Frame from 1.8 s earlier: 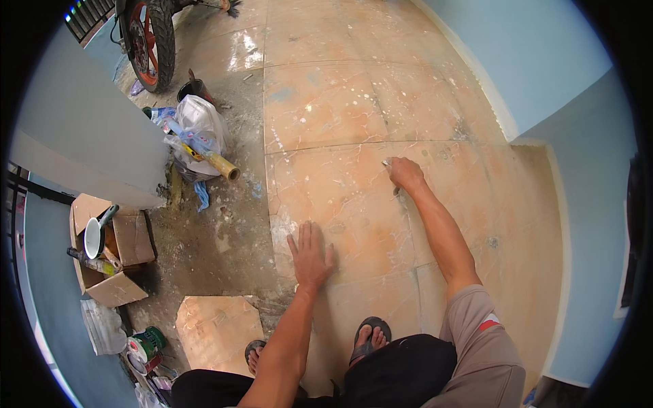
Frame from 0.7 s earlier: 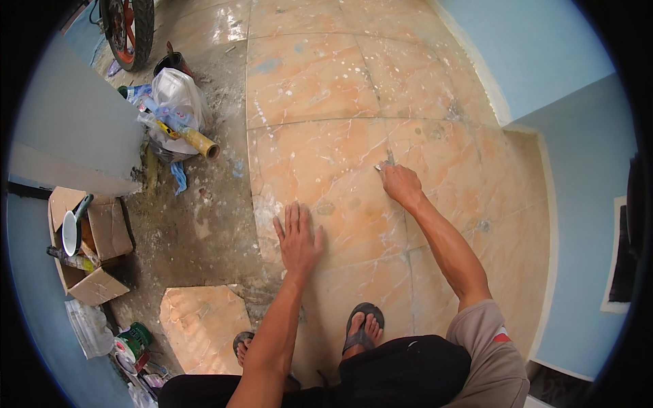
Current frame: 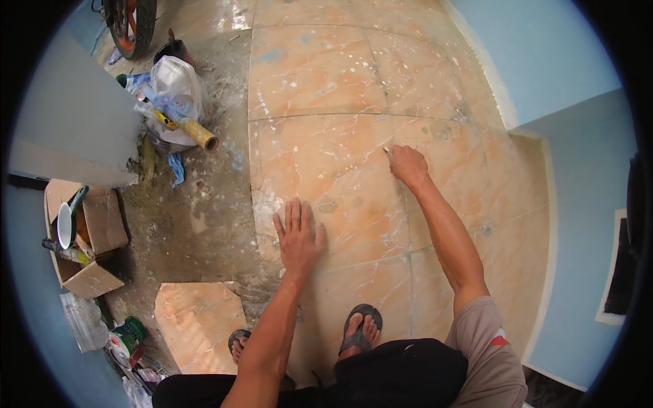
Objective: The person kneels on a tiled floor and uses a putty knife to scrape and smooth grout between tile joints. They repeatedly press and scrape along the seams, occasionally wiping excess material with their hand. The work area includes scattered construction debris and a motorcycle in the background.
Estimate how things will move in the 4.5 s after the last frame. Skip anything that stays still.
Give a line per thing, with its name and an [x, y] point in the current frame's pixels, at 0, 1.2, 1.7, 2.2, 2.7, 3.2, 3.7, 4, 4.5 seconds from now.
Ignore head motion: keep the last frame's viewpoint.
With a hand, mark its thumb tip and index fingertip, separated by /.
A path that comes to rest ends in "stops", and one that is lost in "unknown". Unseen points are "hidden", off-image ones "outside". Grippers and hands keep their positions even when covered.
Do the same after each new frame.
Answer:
paint-stained putty knife: [391, 154] [380, 131] [376, 130] [371, 128] [393, 170] [383, 161] [389, 150] [373, 147] [367, 201]
right hand: [395, 155]/[395, 157] [385, 133]/[385, 134] [376, 133]/[377, 132] [372, 131]/[376, 132] [391, 171]/[390, 165] [376, 163]/[374, 157] [376, 157]/[368, 151] [359, 155]/[352, 151] [357, 207]/[356, 180]

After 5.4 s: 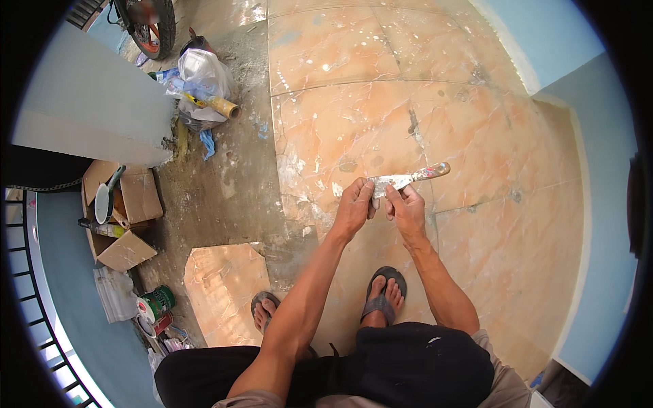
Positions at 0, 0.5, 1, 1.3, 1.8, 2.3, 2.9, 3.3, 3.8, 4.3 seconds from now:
paint-stained putty knife: [407, 178] [436, 112] [430, 96] [428, 107] [418, 110] [401, 106] [412, 111] [403, 116] [396, 109] [403, 107]
left hand: [371, 181]/[375, 193] [323, 179]/[307, 159] [327, 187]/[310, 165] stops
right hand: [385, 187]/[382, 190] [413, 116]/[414, 118] [410, 106]/[413, 108] [403, 117]/[407, 119] [398, 120]/[404, 124] [384, 118]/[388, 119] [389, 124]/[393, 126] [387, 128]/[392, 132] [380, 123]/[384, 124] [386, 122]/[390, 122]

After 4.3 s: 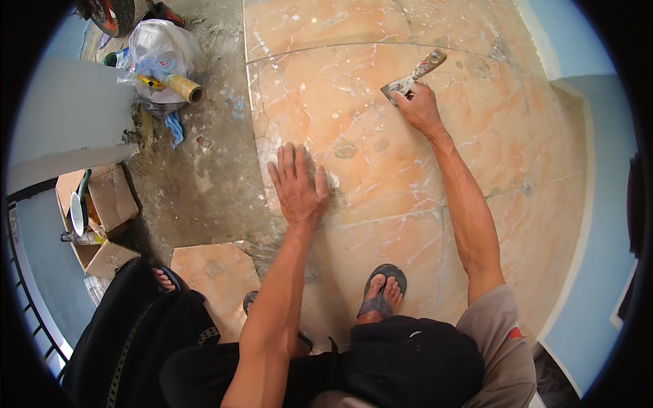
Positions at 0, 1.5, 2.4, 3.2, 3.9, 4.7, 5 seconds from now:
paint-stained putty knife: [412, 78] [417, 73] [408, 61] [407, 58] [391, 60] [411, 104] [416, 110]
right hand: [391, 94]/[396, 94] [388, 83]/[394, 88] [376, 78]/[385, 81] [376, 79]/[380, 79] [367, 80]/[374, 80] [391, 115]/[395, 118] [394, 121]/[398, 125]

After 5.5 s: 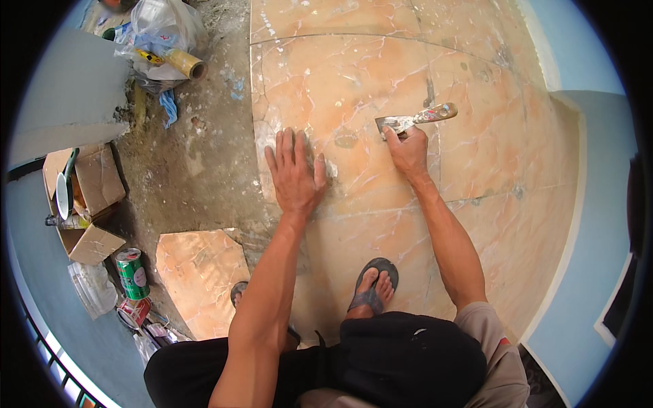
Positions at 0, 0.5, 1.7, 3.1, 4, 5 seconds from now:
paint-stained putty knife: [414, 119] [430, 113] [404, 78] [393, 95] [421, 104] [404, 124]
right hand: [389, 122]/[391, 124] [395, 117]/[398, 119] [377, 86]/[382, 90] [373, 104]/[377, 106] [387, 116]/[389, 118] [367, 137]/[368, 136]

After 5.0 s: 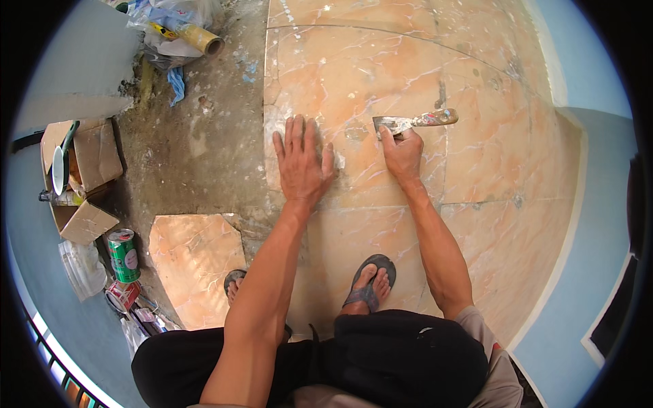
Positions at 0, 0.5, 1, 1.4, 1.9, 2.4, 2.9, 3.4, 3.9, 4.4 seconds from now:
paint-stained putty knife: [413, 122] [421, 117] [424, 102] [409, 97] [412, 81] [401, 78] [384, 80] [374, 86] [378, 94] [381, 96]
right hand: [375, 132]/[376, 132] [388, 123]/[390, 122] [384, 108]/[388, 108] [377, 102]/[381, 103] [376, 90]/[380, 89] [370, 89]/[375, 92] [360, 94]/[364, 93] [358, 98]/[362, 96] [361, 108]/[362, 105] [364, 111]/[366, 109]

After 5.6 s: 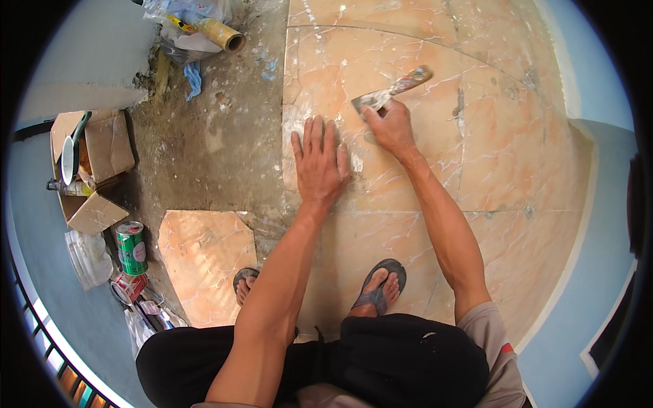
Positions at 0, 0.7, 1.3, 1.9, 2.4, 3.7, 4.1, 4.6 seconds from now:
paint-stained putty knife: [390, 92] [394, 112] [400, 144] [411, 162] [393, 180] [410, 169] [396, 179] [416, 162]
right hand: [370, 103]/[373, 105] [378, 124]/[379, 122] [378, 151]/[380, 150] [384, 168]/[385, 165] [374, 178]/[375, 179] [373, 172]/[374, 174] [367, 175]/[369, 176] [375, 165]/[378, 164]

